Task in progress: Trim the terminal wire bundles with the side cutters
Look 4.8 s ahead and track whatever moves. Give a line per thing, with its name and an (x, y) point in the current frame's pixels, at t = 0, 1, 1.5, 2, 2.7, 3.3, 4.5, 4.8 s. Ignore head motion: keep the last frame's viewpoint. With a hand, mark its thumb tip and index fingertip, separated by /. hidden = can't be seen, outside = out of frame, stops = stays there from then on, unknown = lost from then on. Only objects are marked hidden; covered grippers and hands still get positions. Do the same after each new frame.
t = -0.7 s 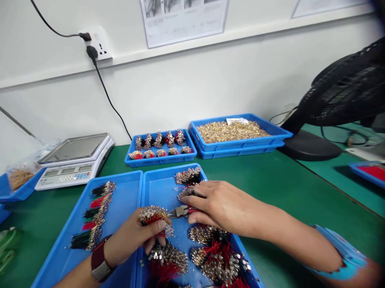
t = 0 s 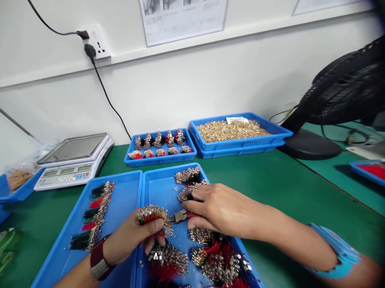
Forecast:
left hand: (166, 218)/(164, 229) (168, 228)/(163, 230) (169, 228)/(164, 228) (169, 229)/(164, 234) (166, 211)/(167, 219) (169, 217)/(165, 227) (167, 219)/(165, 225) (168, 217)/(167, 222)
right hand: (187, 229)/(192, 214) (190, 224)/(186, 206) (190, 226)/(185, 207) (192, 230)/(189, 212) (189, 227)/(193, 213) (187, 225)/(189, 208) (185, 232)/(186, 213) (186, 232)/(192, 215)

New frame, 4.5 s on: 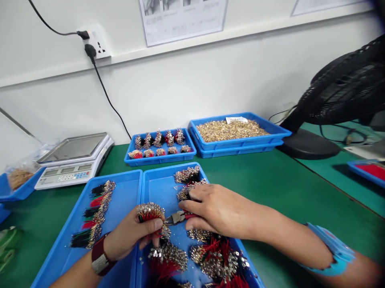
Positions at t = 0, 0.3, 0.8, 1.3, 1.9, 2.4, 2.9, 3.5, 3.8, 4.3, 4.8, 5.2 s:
red and green terminal wire bundle: (152, 218) (154, 216) (157, 226) (156, 223) (152, 225) (152, 226) (152, 226) (150, 227) stops
red-handled side cutters: (179, 217) (180, 216) (182, 213) (181, 214) (181, 217) (180, 221) (181, 215) (180, 222) stops
left hand: (166, 217)/(165, 223) (167, 215)/(166, 221) (171, 227)/(166, 233) (167, 215)/(162, 226) (164, 225)/(160, 229) (164, 227)/(161, 236) (164, 227)/(164, 229) (160, 228)/(160, 233) (160, 233)/(159, 237) (159, 233)/(158, 237) (159, 236)/(159, 239) (158, 237)/(160, 239)
right hand: (184, 230)/(185, 211) (185, 229)/(191, 213) (187, 227)/(188, 208) (186, 226)/(192, 214) (188, 229)/(188, 212) (187, 233)/(189, 216) (187, 228)/(188, 210) (187, 235)/(182, 213) (186, 235)/(183, 212) (187, 239)/(183, 214) stops

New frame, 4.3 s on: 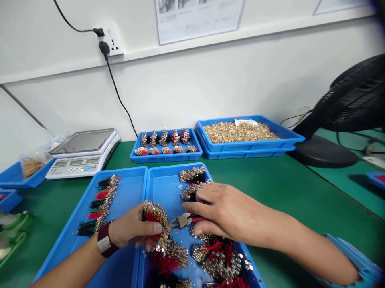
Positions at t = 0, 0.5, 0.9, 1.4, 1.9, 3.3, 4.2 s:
red and green terminal wire bundle: (155, 222) (155, 225) (154, 223) (155, 220) (158, 214) stops
red-handled side cutters: (185, 220) (184, 222) (184, 222) (184, 218) (188, 217) (187, 207) (186, 212)
left hand: (165, 228)/(162, 233) (164, 231)/(163, 234) (163, 232)/(164, 235) (163, 222)/(165, 226) (168, 209)/(171, 213) (174, 214)/(165, 221) (172, 211)/(166, 219)
right hand: (192, 237)/(188, 212) (193, 238)/(186, 213) (193, 238)/(185, 212) (190, 230)/(187, 210) (195, 230)/(191, 210) (192, 218)/(193, 203) (192, 224)/(194, 211)

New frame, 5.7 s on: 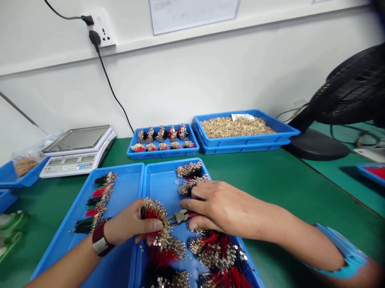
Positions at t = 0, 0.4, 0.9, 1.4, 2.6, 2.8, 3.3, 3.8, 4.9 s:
red and green terminal wire bundle: (155, 218) (155, 220) (156, 219) (157, 218) (157, 210) stops
red-handled side cutters: (182, 216) (183, 221) (183, 213) (184, 213) (183, 208) (183, 206) (183, 205) (184, 210) (182, 209)
left hand: (166, 224)/(163, 228) (166, 226)/(164, 229) (168, 225)/(164, 224) (170, 220)/(168, 222) (165, 203)/(166, 208) (167, 207)/(163, 215) (168, 212)/(163, 216) (170, 211)/(164, 219) (169, 207)/(163, 214)
right hand: (188, 229)/(186, 211) (189, 233)/(196, 219) (188, 225)/(190, 210) (189, 225)/(193, 212) (188, 220)/(192, 209) (188, 217)/(191, 205) (187, 215)/(188, 201) (188, 221)/(192, 209) (188, 221)/(192, 209)

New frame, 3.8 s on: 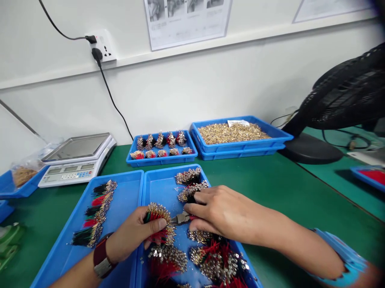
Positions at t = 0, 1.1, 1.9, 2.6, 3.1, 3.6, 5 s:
left hand: (169, 219)/(164, 228) (169, 215)/(163, 223) (168, 221)/(162, 229) (171, 221)/(163, 226) (169, 216)/(163, 226) (168, 228)/(162, 232) (170, 230)/(164, 230)
right hand: (188, 229)/(191, 217) (188, 230)/(191, 217) (189, 230)/(191, 216) (186, 224)/(188, 209) (188, 233)/(191, 218) (188, 233)/(188, 216) (189, 227)/(189, 213)

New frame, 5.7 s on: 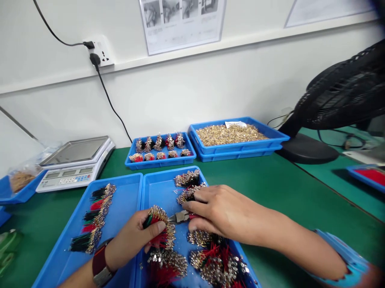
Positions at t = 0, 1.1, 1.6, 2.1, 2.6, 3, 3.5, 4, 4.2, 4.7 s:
left hand: (168, 221)/(163, 230) (168, 220)/(164, 230) (167, 226)/(163, 233) (165, 223)/(163, 230) (166, 229)/(165, 231) (167, 221)/(165, 230) (169, 221)/(164, 225) (169, 222)/(165, 225) (169, 225)/(167, 227) (167, 216)/(164, 226)
right hand: (188, 228)/(191, 215) (187, 229)/(191, 216) (185, 228)/(188, 216) (186, 227)/(189, 214) (186, 231)/(187, 217) (187, 227)/(193, 216) (185, 223)/(184, 207) (185, 222)/(183, 206) (185, 225)/(187, 212) (188, 232)/(192, 218)

